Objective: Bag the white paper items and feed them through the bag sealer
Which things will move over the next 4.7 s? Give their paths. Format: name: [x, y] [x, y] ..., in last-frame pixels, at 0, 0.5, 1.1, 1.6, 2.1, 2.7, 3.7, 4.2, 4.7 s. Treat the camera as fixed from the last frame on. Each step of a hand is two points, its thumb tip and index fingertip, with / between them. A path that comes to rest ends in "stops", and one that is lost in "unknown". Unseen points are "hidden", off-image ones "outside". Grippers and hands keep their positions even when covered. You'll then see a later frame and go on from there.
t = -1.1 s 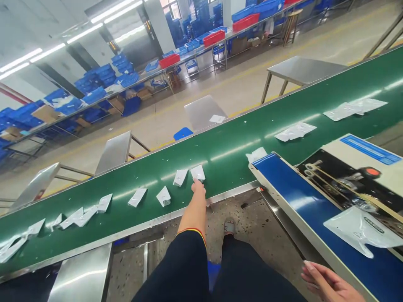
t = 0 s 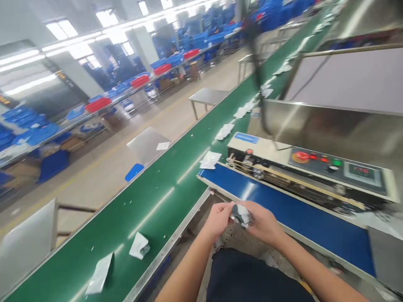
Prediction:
white plastic pouch: [240, 214] [375, 241] [378, 238] [336, 216] [208, 171] [208, 171] [208, 171] [208, 171] hidden
white plastic pouch: [246, 218] outside outside outside outside outside [261, 164] stops
white plastic pouch: [139, 246] [139, 246] [139, 246] [139, 246] [139, 246] [139, 246] [178, 199] [225, 193] outside
left hand: [234, 204]/[235, 215] [368, 225]/[356, 226] [371, 222]/[358, 226] [330, 200]/[321, 204] [380, 229]/[360, 223] [357, 215]/[351, 221] [181, 197]/[181, 201] [216, 194]/[215, 198] [353, 228]/[350, 231]
right hand: [243, 219]/[236, 205] outside/[388, 246] outside [369, 221]/[366, 229] outside/[372, 227] [400, 232]/[393, 239] unknown

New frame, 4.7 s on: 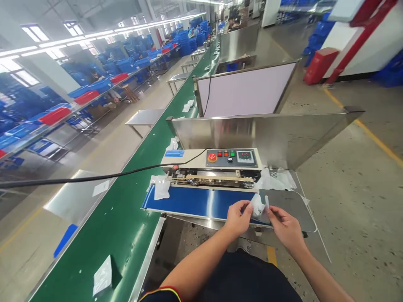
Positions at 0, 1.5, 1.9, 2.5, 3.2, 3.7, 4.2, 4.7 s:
white plastic pouch: [259, 206] [149, 183] stops
white plastic pouch: [103, 276] [115, 248] [133, 233] [235, 210] [262, 198] [225, 196] stops
white plastic pouch: outside outside outside outside outside outside [88, 269] [119, 250]
left hand: [251, 205]/[254, 205] [129, 251]/[120, 251] [131, 240]/[127, 243] [222, 204]/[230, 211] [254, 191]/[253, 196] [200, 207]/[201, 207] [114, 269]/[104, 274] [131, 246]/[129, 253]

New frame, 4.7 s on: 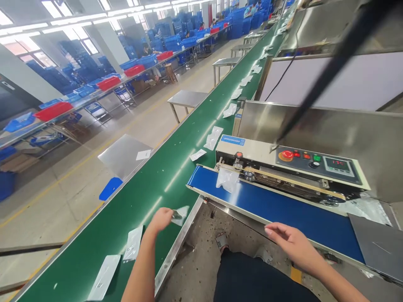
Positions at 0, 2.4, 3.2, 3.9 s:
white plastic pouch: [180, 216] [210, 156] stops
white plastic pouch: [133, 243] [169, 209] outside outside
left hand: [173, 213]/[171, 219] [163, 212]/[164, 218] [376, 247]/[376, 225] [358, 220]/[353, 222]
right hand: [263, 231]/[262, 231] [285, 226]/[286, 228] [377, 211]/[354, 217] [394, 224]/[366, 220]

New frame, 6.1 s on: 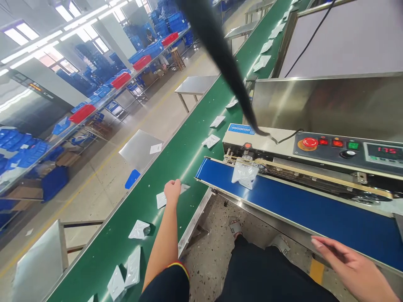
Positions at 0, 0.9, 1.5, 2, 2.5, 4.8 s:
white plastic pouch: [183, 188] outside [397, 217] [194, 153] stops
white plastic pouch: [162, 200] [162, 200] [162, 200] [162, 200] [183, 170] [197, 155]
white plastic pouch: [140, 230] [140, 230] [140, 230] [140, 230] [140, 230] [175, 177]
left hand: [179, 183]/[179, 186] [395, 225]/[383, 234] [349, 191]/[344, 198] [197, 178]/[196, 175] [181, 170]/[182, 170] [186, 181]/[180, 176]

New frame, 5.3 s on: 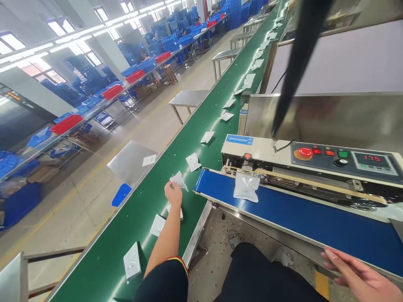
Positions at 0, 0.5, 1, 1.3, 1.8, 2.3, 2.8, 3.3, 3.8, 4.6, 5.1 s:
white plastic pouch: [179, 180] [293, 214] outside outside [192, 177] [192, 177] [192, 177] [192, 177] [192, 177] [192, 177] hidden
bunch of white pouches: [164, 221] [164, 221] [164, 221] [164, 221] [164, 221] [164, 221] [182, 189] [168, 195] [168, 205] [246, 240] [327, 221]
white plastic pouch: [141, 275] [141, 275] [141, 275] [141, 275] [141, 275] [141, 275] [141, 275] [142, 239] outside [225, 254] outside
white plastic pouch: hidden hidden hidden hidden outside outside outside outside outside [224, 274] outside
left hand: [173, 183]/[174, 181] [293, 210]/[291, 211] [389, 225]/[388, 232] [358, 211]/[363, 220] [290, 209]/[286, 214] [212, 221]/[214, 225] [154, 286]/[156, 289] [148, 239]/[150, 239] [124, 300]/[130, 296] [225, 246]/[216, 249] outside

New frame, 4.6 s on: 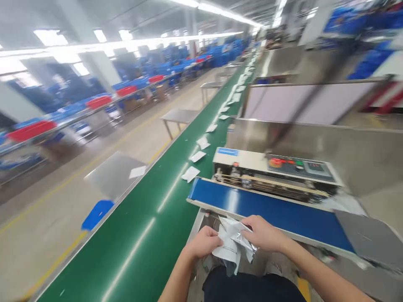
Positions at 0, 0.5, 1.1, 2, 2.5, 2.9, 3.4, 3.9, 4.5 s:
bunch of white pouches: [242, 234] [297, 216] [346, 200] stops
white plastic pouch: [227, 247] outside [378, 210] [384, 213] [361, 218] [327, 208] [285, 196] stops
white plastic pouch: [230, 258] outside outside outside outside [381, 232] [400, 216] [386, 218] [343, 203]
left hand: [224, 245]/[216, 249] [387, 213]/[375, 217] [355, 206]/[357, 217] [363, 218]/[350, 212] [338, 208]/[336, 215] [309, 195]/[308, 204] [360, 215]/[362, 227] [342, 209]/[345, 224] [314, 196]/[312, 208]

